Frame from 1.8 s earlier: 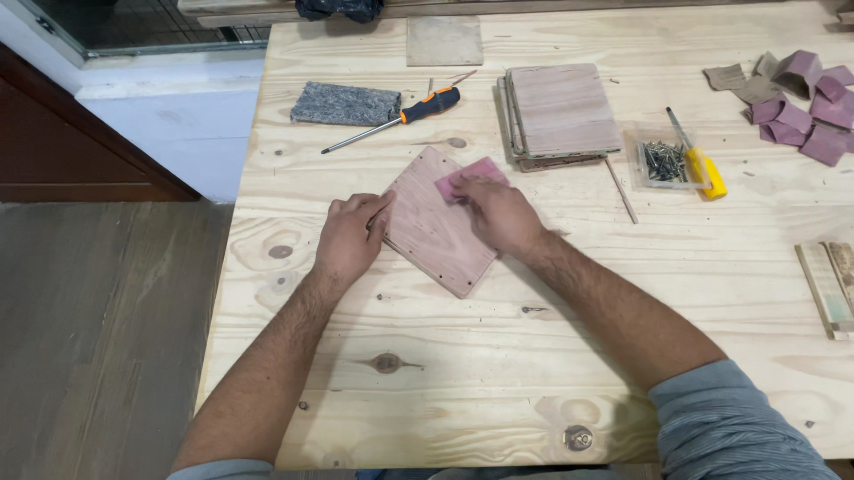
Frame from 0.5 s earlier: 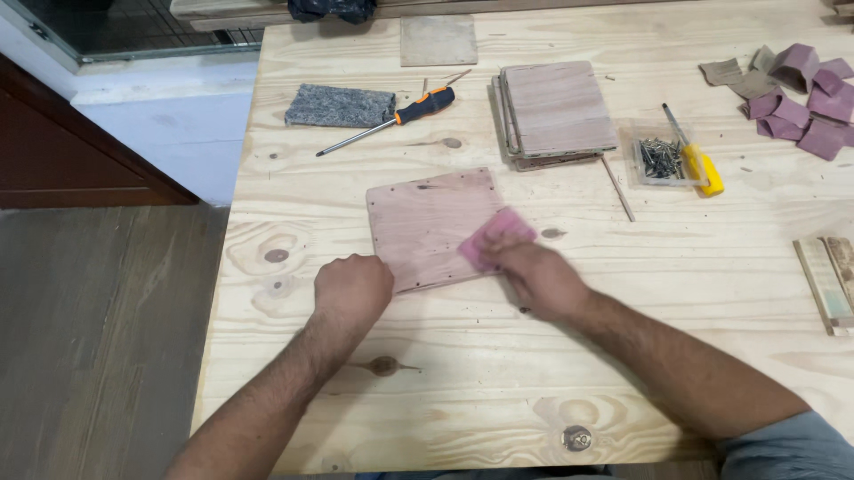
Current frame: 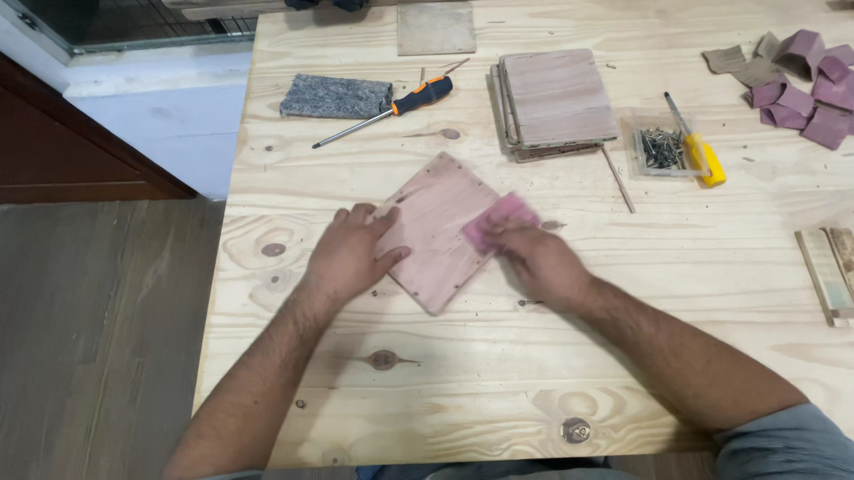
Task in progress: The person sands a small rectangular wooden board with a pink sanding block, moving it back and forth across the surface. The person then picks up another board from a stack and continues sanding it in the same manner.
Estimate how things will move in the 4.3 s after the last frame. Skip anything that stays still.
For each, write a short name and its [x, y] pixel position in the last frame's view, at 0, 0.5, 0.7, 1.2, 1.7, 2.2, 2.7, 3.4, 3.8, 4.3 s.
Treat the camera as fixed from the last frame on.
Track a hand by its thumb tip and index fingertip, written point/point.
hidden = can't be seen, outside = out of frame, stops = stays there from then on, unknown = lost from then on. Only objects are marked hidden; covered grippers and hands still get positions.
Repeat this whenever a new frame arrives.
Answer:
plywood board with drilled holes: [438, 232] [450, 244] [459, 236] stops
pink sanding pad: [500, 224] [469, 274] [514, 223] [503, 253] [490, 285] [534, 224] [496, 250] [500, 198] [477, 198] [448, 239]
left hand: [401, 249]/[393, 212] [421, 277]/[439, 245] [430, 274]/[435, 224] [439, 270]/[436, 217] [438, 269]/[430, 211] [439, 263]/[427, 205] [438, 264]/[426, 207] [410, 235]/[422, 207] [401, 233]/[420, 206] [402, 232]/[420, 205]
right hand: [498, 262]/[480, 251] [472, 309]/[454, 303] [509, 263]/[492, 239] [504, 291]/[490, 279] [500, 319]/[476, 313] [493, 320]/[470, 314] [498, 290]/[479, 281] [456, 291]/[436, 286] [441, 281]/[425, 281] [459, 267]/[438, 267]

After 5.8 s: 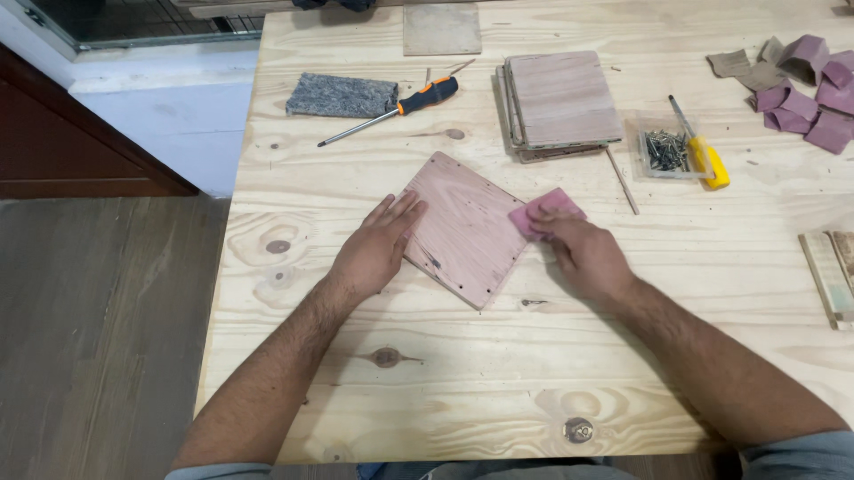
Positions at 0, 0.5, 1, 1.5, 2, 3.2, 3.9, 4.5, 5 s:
pink sanding pad: [547, 215] [479, 267] [480, 178] [447, 155] [437, 159] [486, 229] [538, 217] [509, 241] [466, 245]
left hand: [408, 232]/[424, 205] [408, 232]/[424, 206] [438, 253]/[396, 192] [442, 261]/[371, 181] [439, 262]/[377, 177] [437, 253]/[401, 191] [436, 253]/[405, 195] [435, 254]/[405, 194] [427, 243]/[407, 197]
right hand: [545, 242]/[528, 229] [488, 299]/[466, 293] [476, 196]/[459, 187] [443, 168]/[427, 163] [434, 180]/[417, 176] [480, 264]/[469, 253] [522, 253]/[509, 241] [505, 268]/[490, 255] [464, 272]/[449, 262]

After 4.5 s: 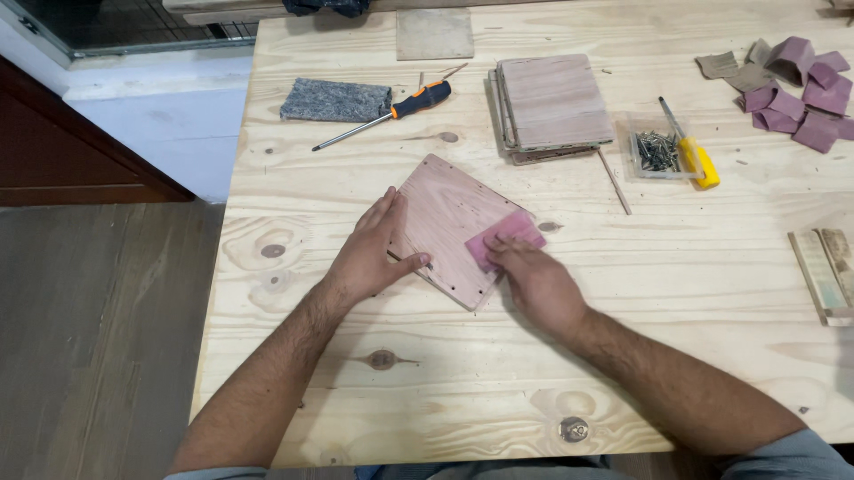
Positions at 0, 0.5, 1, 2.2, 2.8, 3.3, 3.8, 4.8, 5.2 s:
pink sanding pad: [504, 241] [462, 247] [429, 237] [447, 160] [448, 160] [478, 177] [518, 211] [520, 228] [526, 220]
left hand: [431, 256]/[400, 197] [423, 245]/[402, 200] [386, 228]/[400, 194] [396, 229]/[375, 197] [405, 240]/[397, 221] [429, 257]/[395, 221] [428, 257]/[400, 210] stops
right hand: [501, 269]/[485, 256] [460, 274]/[445, 263] [429, 266]/[415, 260] [442, 177]/[429, 174] [437, 181]/[425, 176] [475, 204]/[458, 196] [521, 244]/[502, 231] [512, 253]/[486, 230] [522, 242]/[496, 219]

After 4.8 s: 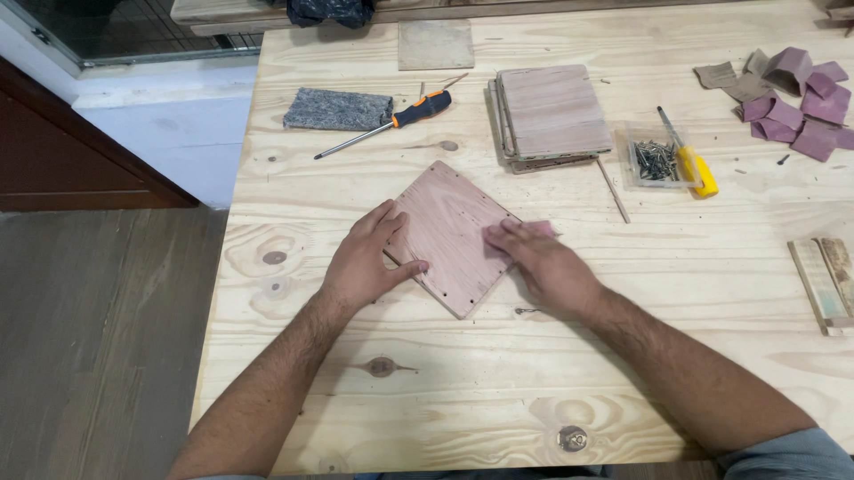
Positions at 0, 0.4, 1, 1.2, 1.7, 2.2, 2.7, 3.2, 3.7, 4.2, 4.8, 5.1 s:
pink sanding pad: [519, 237] [525, 230] [486, 274] [515, 244] [478, 287] [512, 249] [519, 256] [509, 256] [492, 251] [443, 177] [445, 173] [430, 184]
left hand: [425, 267]/[402, 216] [427, 267]/[403, 218] [426, 264]/[403, 210] [426, 264]/[402, 210] [426, 265]/[401, 210] [427, 265]/[402, 212] [425, 266]/[400, 212] [426, 266]/[401, 213] [429, 273]/[399, 208] [435, 278]/[386, 198] stops
right hand: [511, 262]/[486, 239] [521, 252]/[495, 229] [489, 299]/[459, 287] [508, 268]/[479, 254] [483, 314]/[452, 307] [509, 271]/[479, 264] [515, 283]/[487, 271] [506, 283]/[481, 267] [493, 276]/[464, 264] [435, 192]/[411, 178] [435, 185]/[415, 172] [424, 205]/[397, 196]

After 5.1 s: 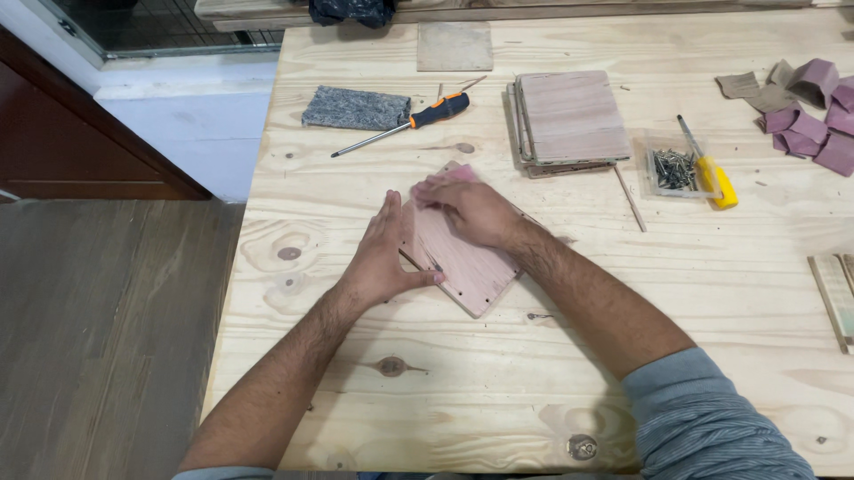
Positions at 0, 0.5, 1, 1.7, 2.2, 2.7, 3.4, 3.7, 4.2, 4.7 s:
pink sanding pad: [446, 185] [442, 190] [442, 194] [468, 167] [451, 178] [449, 197] [515, 213] [545, 227] [522, 266] [503, 295]
left hand: [447, 280]/[396, 196] [447, 281]/[396, 198] [446, 280]/[395, 199] [445, 278]/[394, 199] [444, 277]/[394, 197] [444, 277]/[397, 200] [445, 279]/[418, 207] stops
right hand: [439, 206]/[412, 196] [439, 210]/[410, 201] [439, 211]/[413, 209] [461, 179]/[442, 171] [446, 194]/[424, 192] [450, 218]/[427, 212] [508, 234]/[490, 221] [533, 245]/[518, 229] [509, 297]/[495, 287] [502, 326]/[475, 318]

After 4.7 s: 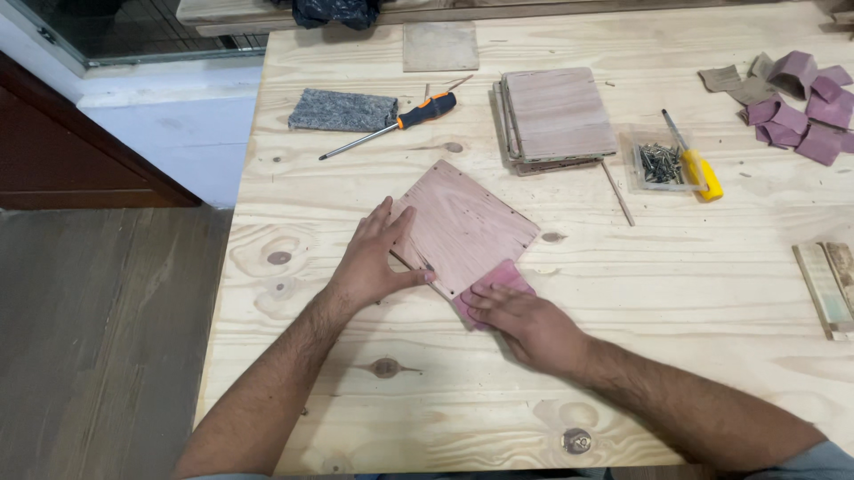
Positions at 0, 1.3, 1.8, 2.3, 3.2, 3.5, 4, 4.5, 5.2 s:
pink sanding pad: [494, 293] [500, 223] [437, 239] [426, 234] [436, 184] [439, 182] [472, 184] [502, 266] [526, 240]
left hand: [436, 278]/[411, 208] [412, 241]/[411, 214] [392, 241]/[408, 215] [374, 234]/[393, 203] [376, 227]/[370, 202] [372, 225]/[372, 200] [373, 224]/[388, 210] [414, 249]/[395, 216] [429, 264]/[394, 218]
right hand: [493, 324]/[467, 317] [492, 246]/[477, 232] [438, 267]/[417, 264] [436, 231]/[416, 229] [429, 208]/[406, 204] [429, 203]/[406, 195] [467, 199]/[445, 192] [499, 296]/[476, 290] [519, 283]/[502, 270]

